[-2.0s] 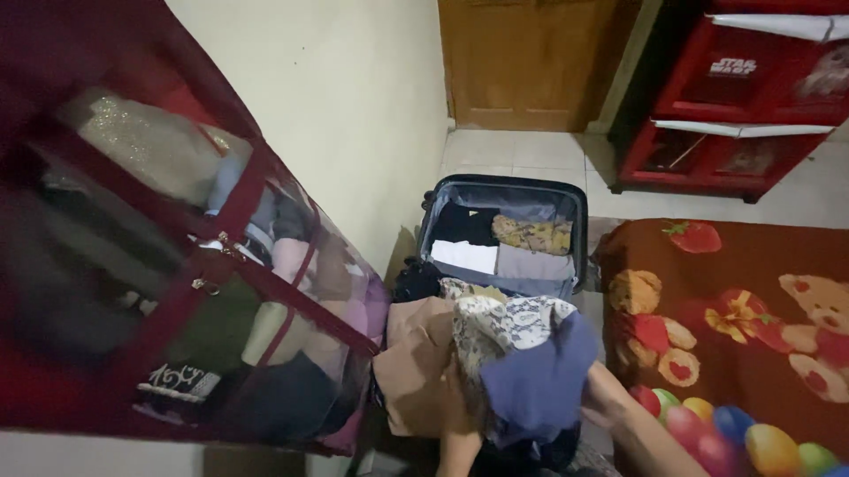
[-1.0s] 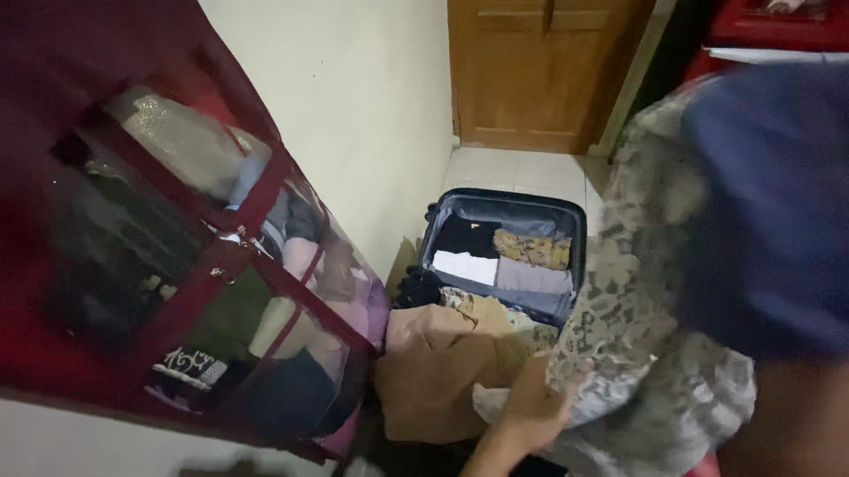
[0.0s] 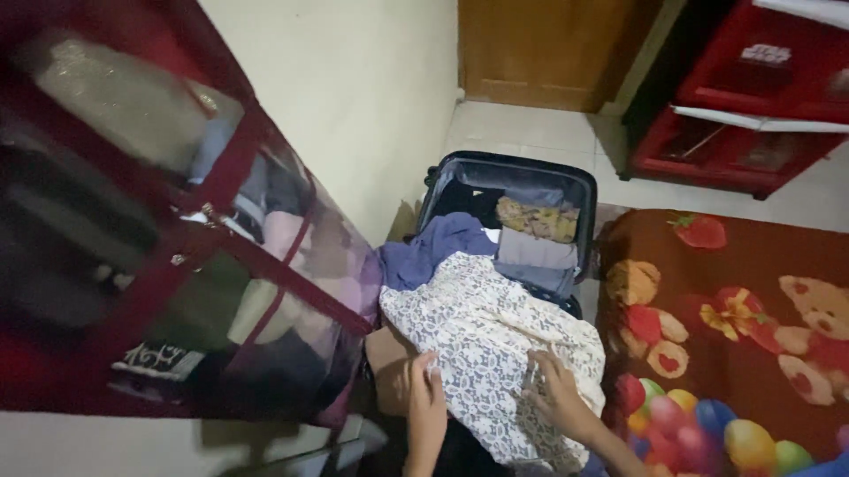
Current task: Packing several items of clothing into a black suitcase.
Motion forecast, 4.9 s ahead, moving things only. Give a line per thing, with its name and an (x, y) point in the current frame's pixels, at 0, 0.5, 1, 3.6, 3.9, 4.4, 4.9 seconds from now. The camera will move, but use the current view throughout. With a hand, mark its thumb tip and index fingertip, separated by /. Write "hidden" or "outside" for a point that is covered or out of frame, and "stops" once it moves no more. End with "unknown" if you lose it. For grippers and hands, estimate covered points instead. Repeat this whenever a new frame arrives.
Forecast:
white lace and blue dress: (484, 334) (488, 339) (486, 333) (495, 310) (509, 330) (511, 321) (509, 332)
left hand: (436, 370)/(434, 356) (443, 326)/(451, 307) (412, 349)/(418, 332) outside outside outside outside
right hand: (526, 392)/(531, 355) (491, 380)/(506, 356) (507, 396)/(511, 369) (792, 237)/(757, 227) (694, 334)/(675, 323) (706, 292)/(687, 280) (711, 359)/(696, 349)

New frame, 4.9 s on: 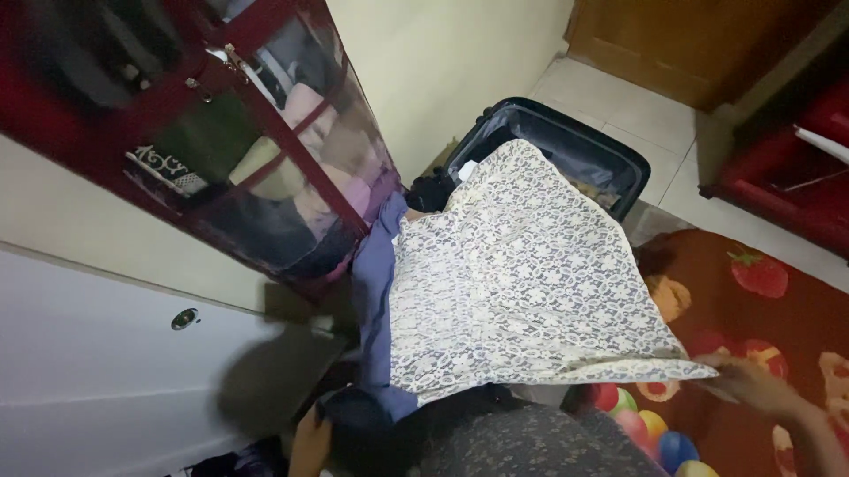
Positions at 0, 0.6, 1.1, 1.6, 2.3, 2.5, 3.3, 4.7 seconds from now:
white lace and blue dress: (508, 289) (493, 262) (495, 265) (498, 269) (489, 276) (491, 286) (481, 266) (480, 259)
left hand: (327, 414)/(325, 408) (311, 371)/(320, 356) (348, 336)/(348, 334) (375, 336)/(393, 338) (359, 393)/(356, 367) (361, 373)/(362, 379) (409, 322)/(414, 301) (472, 215)/(461, 212)
right hand: (701, 387)/(691, 373) (684, 257)/(679, 251) (618, 255)/(630, 224) (573, 324)/(559, 335) (591, 303)/(584, 290) (590, 334)/(584, 326) (496, 323)/(509, 290) (510, 283)/(505, 266)

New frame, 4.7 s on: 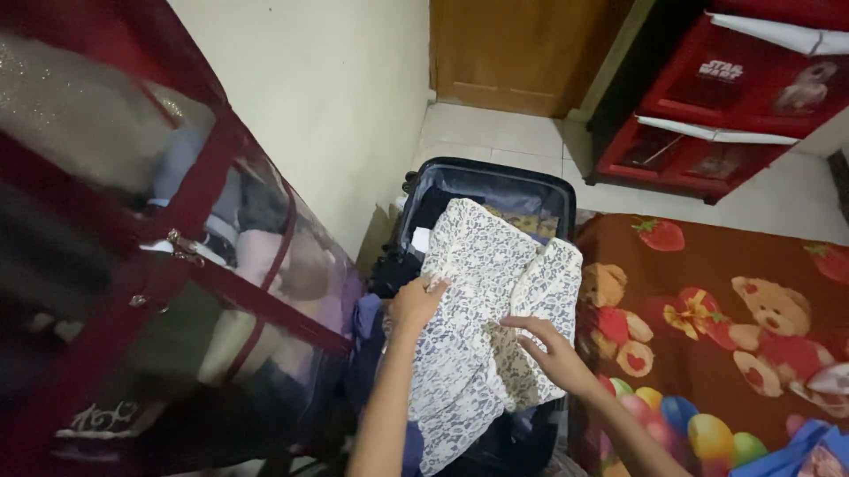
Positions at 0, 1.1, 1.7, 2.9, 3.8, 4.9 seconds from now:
white lace and blue dress: (475, 325) (481, 352) (478, 348) (490, 338) (505, 344) (491, 353)
left hand: (447, 282)/(431, 281) (378, 352)/(380, 332) (347, 395)/(337, 371) (343, 420)/(331, 392) outside (404, 393)/(393, 388)
right hand: (519, 341)/(505, 324) (494, 282)/(491, 277) (512, 243)/(507, 232) (567, 216)/(562, 196) (627, 277)/(635, 251) (499, 396)/(472, 358)

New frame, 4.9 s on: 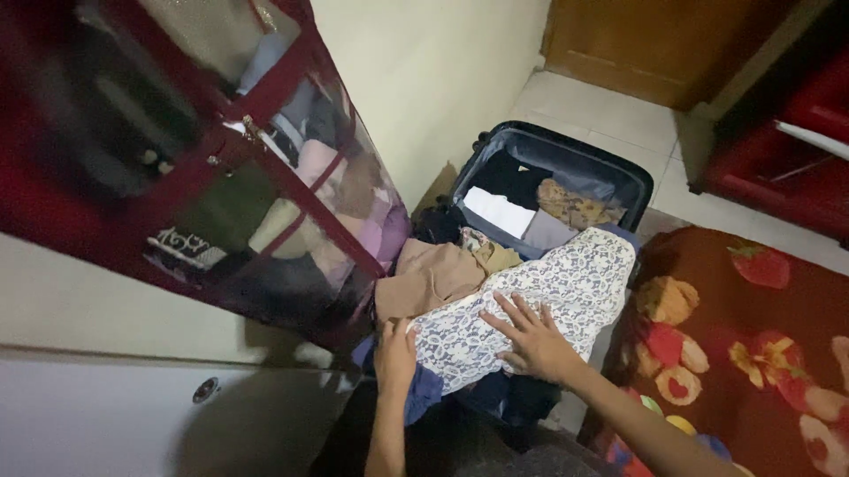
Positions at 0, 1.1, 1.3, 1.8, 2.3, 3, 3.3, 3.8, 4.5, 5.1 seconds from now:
white lace and blue dress: (504, 318) (505, 317) (502, 315) (504, 311) (512, 308) (512, 305) (510, 306) (518, 301) stops
left hand: (415, 329)/(407, 323) (472, 347)/(477, 330) (469, 341)/(469, 329) (464, 338)/(466, 330) (465, 336)/(466, 327) (462, 338)/(461, 329) (460, 342)/(460, 330) (462, 340)/(457, 330) (463, 353)/(463, 331) (461, 359)/(461, 332)
right hand: (499, 357)/(483, 315) (511, 361)/(513, 347) (527, 357)/(526, 344) (545, 333)/(546, 323) (570, 307)/(569, 274) (581, 264)/(577, 251) (581, 290)/(574, 288) (608, 245)/(607, 241) (609, 293)/(572, 300) (624, 282)/(617, 272)

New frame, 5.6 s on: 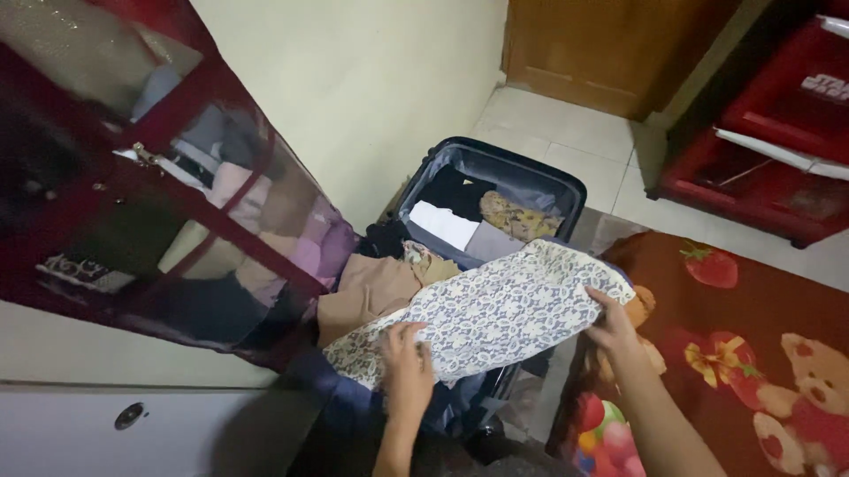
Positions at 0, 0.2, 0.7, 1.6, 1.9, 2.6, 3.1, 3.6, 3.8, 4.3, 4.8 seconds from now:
white lace and blue dress: (478, 318) (477, 319) (445, 331) (446, 332) (445, 332) (446, 334) (439, 334) (428, 349) (425, 352) (423, 357) (418, 354)
left hand: (428, 344)/(423, 325) (474, 342)/(475, 313) (480, 300)/(499, 303) (492, 331)/(465, 317) (496, 329)/(462, 312) (490, 330)/(457, 310) (489, 343)/(469, 311) (464, 343)/(460, 338) (439, 343)/(460, 345) (428, 342)/(453, 338) (426, 341)/(452, 341)
right hand: (590, 287)/(581, 282) (590, 290)/(581, 287) (553, 344)/(525, 322) (543, 394)/(515, 367) (559, 354)/(549, 357) (530, 335)/(522, 313) (529, 339)/(520, 313) (470, 394)/(459, 353) (465, 402)/(440, 368) (469, 334)/(486, 323) (446, 339)/(460, 326)

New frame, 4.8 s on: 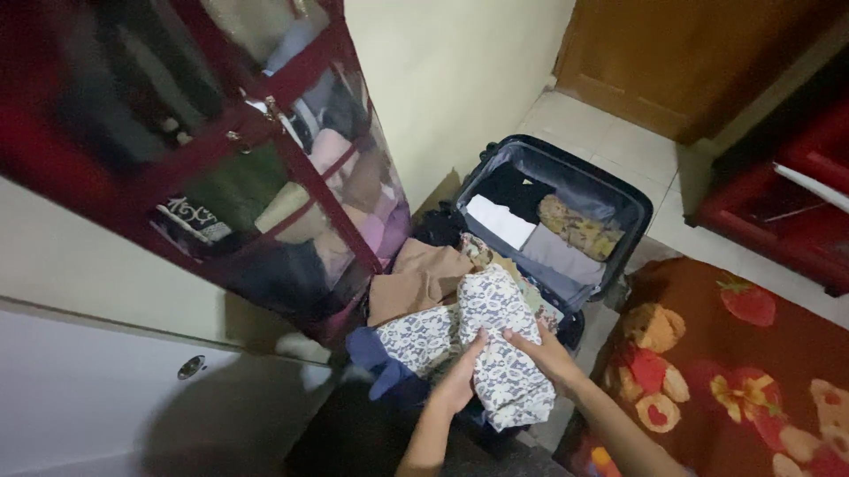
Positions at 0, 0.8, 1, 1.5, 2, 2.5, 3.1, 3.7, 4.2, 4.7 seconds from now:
white lace and blue dress: (471, 344) (463, 311) (452, 315) (441, 330) (437, 334) (439, 336) (432, 327) (465, 314) (464, 314) (501, 305)
left hand: (481, 333)/(503, 337) (452, 318)/(464, 304) (447, 310)/(462, 308) (390, 285)/(442, 287) (436, 290)/(419, 277) (428, 281)/(427, 280) (441, 268)/(431, 262) (381, 369)/(362, 360) (408, 363)/(404, 357) (399, 374)/(390, 363)
right hand: (508, 333)/(514, 323) (515, 283)/(531, 258) (495, 302)/(501, 275) (458, 380)/(436, 324) (440, 364)/(437, 324) (451, 346)/(455, 307) (422, 351)/(445, 281) (526, 275)/(534, 250) (516, 286)/(534, 260) (614, 272)/(622, 267)

